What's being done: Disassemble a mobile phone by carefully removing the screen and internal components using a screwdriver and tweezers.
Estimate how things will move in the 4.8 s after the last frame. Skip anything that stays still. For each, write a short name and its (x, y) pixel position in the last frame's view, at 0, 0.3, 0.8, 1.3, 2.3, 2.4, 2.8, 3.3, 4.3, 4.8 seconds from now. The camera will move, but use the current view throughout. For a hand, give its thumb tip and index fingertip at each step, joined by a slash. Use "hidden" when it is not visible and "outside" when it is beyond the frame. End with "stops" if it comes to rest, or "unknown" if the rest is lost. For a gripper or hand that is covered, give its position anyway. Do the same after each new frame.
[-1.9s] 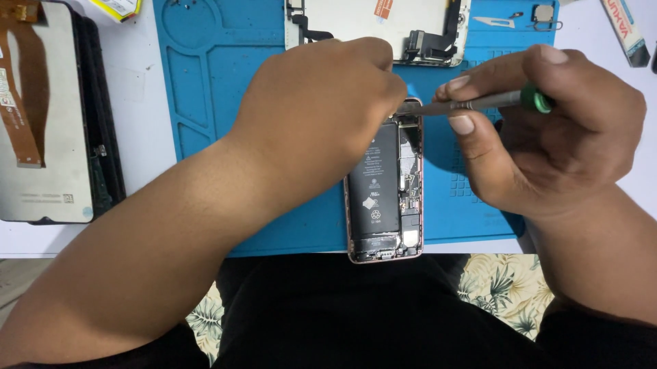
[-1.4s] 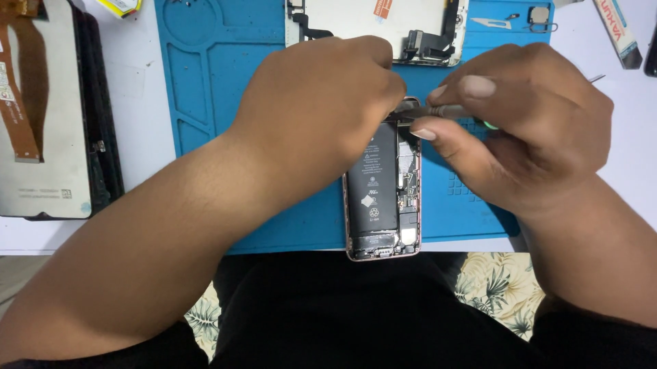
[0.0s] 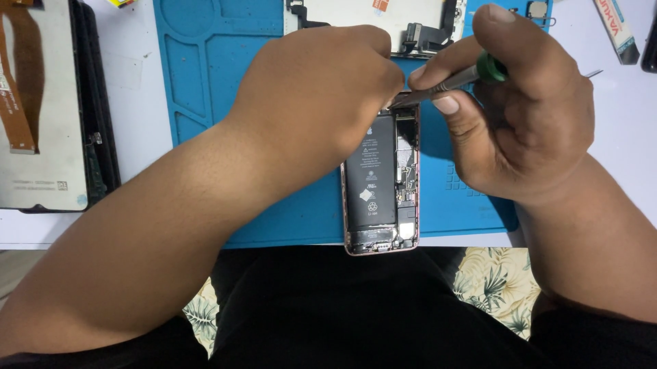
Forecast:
green-capped precision screwdriver: (448, 85) (450, 84) (425, 100) (416, 98) (443, 96) (457, 93) (488, 68) (525, 36) (506, 29) (506, 26)
left hand: (374, 91)/(364, 111) (373, 90)/(362, 112) (379, 94)/(362, 114) (368, 92)/(359, 110) (375, 90)/(364, 108) (380, 89)/(368, 103) (390, 89)/(371, 103) (397, 110)/(393, 98) (236, 43)/(241, 95) (239, 33)/(251, 85)
right hand: (447, 98)/(489, 23) (451, 96)/(499, 25) (405, 117)/(443, 76) (433, 98)/(447, 64) (452, 103)/(464, 69) (453, 106)/(473, 60) (490, 81)/outside (546, 32)/outside (554, 7)/outside (559, 0)/outside

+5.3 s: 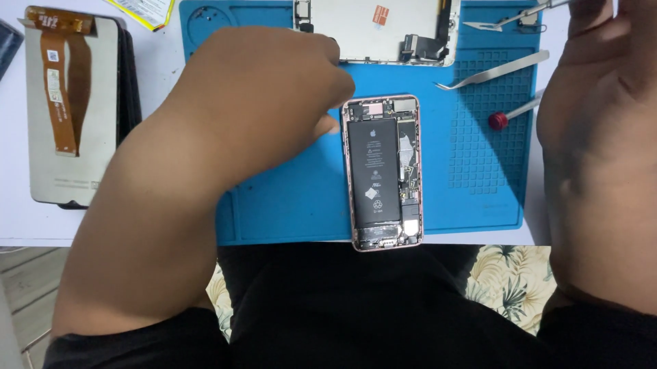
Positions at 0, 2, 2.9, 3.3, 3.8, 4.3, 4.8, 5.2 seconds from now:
green-capped precision screwdriver: (549, 5) (497, 31) (503, 31) (461, 79) (456, 81) (402, 93) (392, 101) (378, 106)
opened pink iPhone body with battery: (383, 172) (383, 172) (383, 172) (367, 170) (371, 170) (373, 169) (370, 170) (366, 158)
left hand: (325, 114)/(311, 111) (158, 111)/(174, 95) (273, 147)/(279, 138) (337, 163)/(329, 156) (348, 165)/(339, 146) (350, 164)/(328, 145) (351, 165)/(329, 145) unknown
right hand: (640, 15)/outside (531, 56)/(498, 26) (538, 29)/outside (453, 87)/(510, 34) (448, 98)/(510, 24) (406, 111)/(442, 44) (397, 116)/(426, 56) (383, 111)/(396, 69)

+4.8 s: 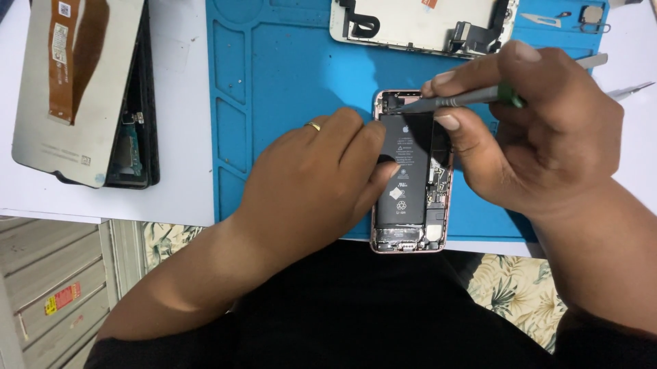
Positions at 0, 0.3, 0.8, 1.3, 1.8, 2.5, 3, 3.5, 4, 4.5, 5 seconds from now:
green-capped precision screwdriver: (457, 100) (441, 105) (449, 98) (456, 84) (410, 84) (415, 87) (420, 91) (415, 95) (445, 79) (472, 63) (496, 50)
opened pink iPhone body with battery: (412, 171) (419, 160) stops
right hand: (453, 116)/(518, 55) (439, 110)/(480, 67) (443, 106)/(493, 64) (447, 98)/(496, 51) (424, 86)/(424, 60) (435, 86)/(422, 79) (429, 104)/(430, 64) (415, 120)/(433, 85) (438, 101)/(445, 49) (464, 78)/outside (471, 73)/outside

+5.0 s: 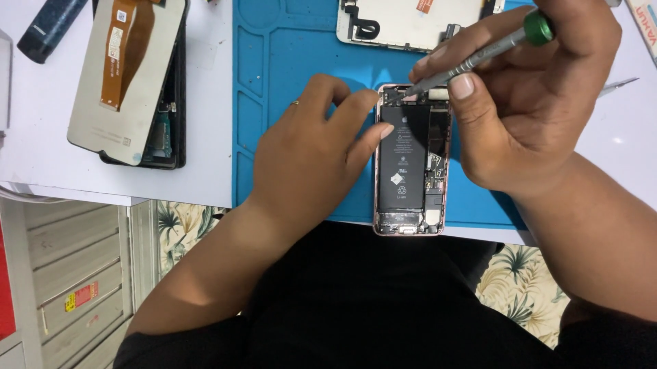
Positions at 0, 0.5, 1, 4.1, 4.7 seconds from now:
green-capped precision screwdriver: (470, 63) (482, 62) (500, 44) (508, 35) (470, 115)
left hand: (385, 127)/(367, 106) (348, 107)/(346, 112) (245, 83)/(250, 78) (385, 215)/(365, 115) (377, 203)/(363, 133)
right hand: (454, 83)/outside (467, 74)/(518, 18) (496, 43)/(492, 29) (553, 14)/(566, 40) (457, 134)/(497, 80)

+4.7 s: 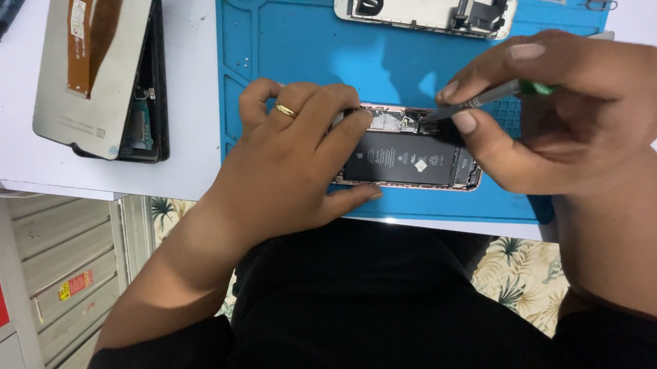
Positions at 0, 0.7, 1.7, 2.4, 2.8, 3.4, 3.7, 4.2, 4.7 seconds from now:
green-capped precision screwdriver: (483, 98) (426, 125) (424, 125) (420, 123) (487, 83) (521, 71) (537, 42) (521, 43) (534, 54)
left hand: (375, 194)/(360, 118) (377, 194)/(362, 121) (295, 124)/(327, 102) (303, 117)/(331, 101) (324, 117)/(335, 110) (375, 111)/(369, 127) (265, 77)/(275, 79) (213, 62)/(221, 50) (260, 77)/(249, 61)
right hand: (465, 120)/(518, 58) (415, 149)/(441, 125) (437, 150)/(444, 115) (440, 129)/(449, 95) (477, 94)/outside (501, 61)/outside (532, 28)/outside (534, 19)/outside outside/(567, 53)

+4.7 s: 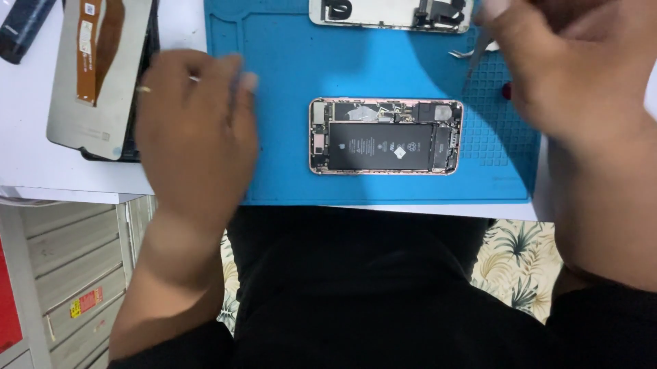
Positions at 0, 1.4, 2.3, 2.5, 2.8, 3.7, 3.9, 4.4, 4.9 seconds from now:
green-capped precision screwdriver: (483, 41) (470, 62) stops
opened pink iPhone body with battery: (386, 136) (372, 130) (396, 133) (399, 134) (406, 134) stops
curved metal tweezers: (491, 47) (475, 37) (506, 73) (476, 121) (459, 136) (454, 144) (452, 143) (451, 142) (446, 142)
left hand: (252, 83)/(241, 69) (339, 162)/(324, 114) (366, 176)/(352, 113) (369, 175)/(355, 114) (374, 175)/(360, 115) (374, 175)/(361, 111) (373, 175)/(366, 113) stops
right hand: outside/(522, 42) (485, 45)/(475, 36) (508, 104)/(496, 50) (479, 138)/(480, 92) (466, 152)/(465, 118) (445, 148)/(464, 154) (442, 150)/(461, 152) (446, 146)/(460, 146) (440, 158)/(449, 142)

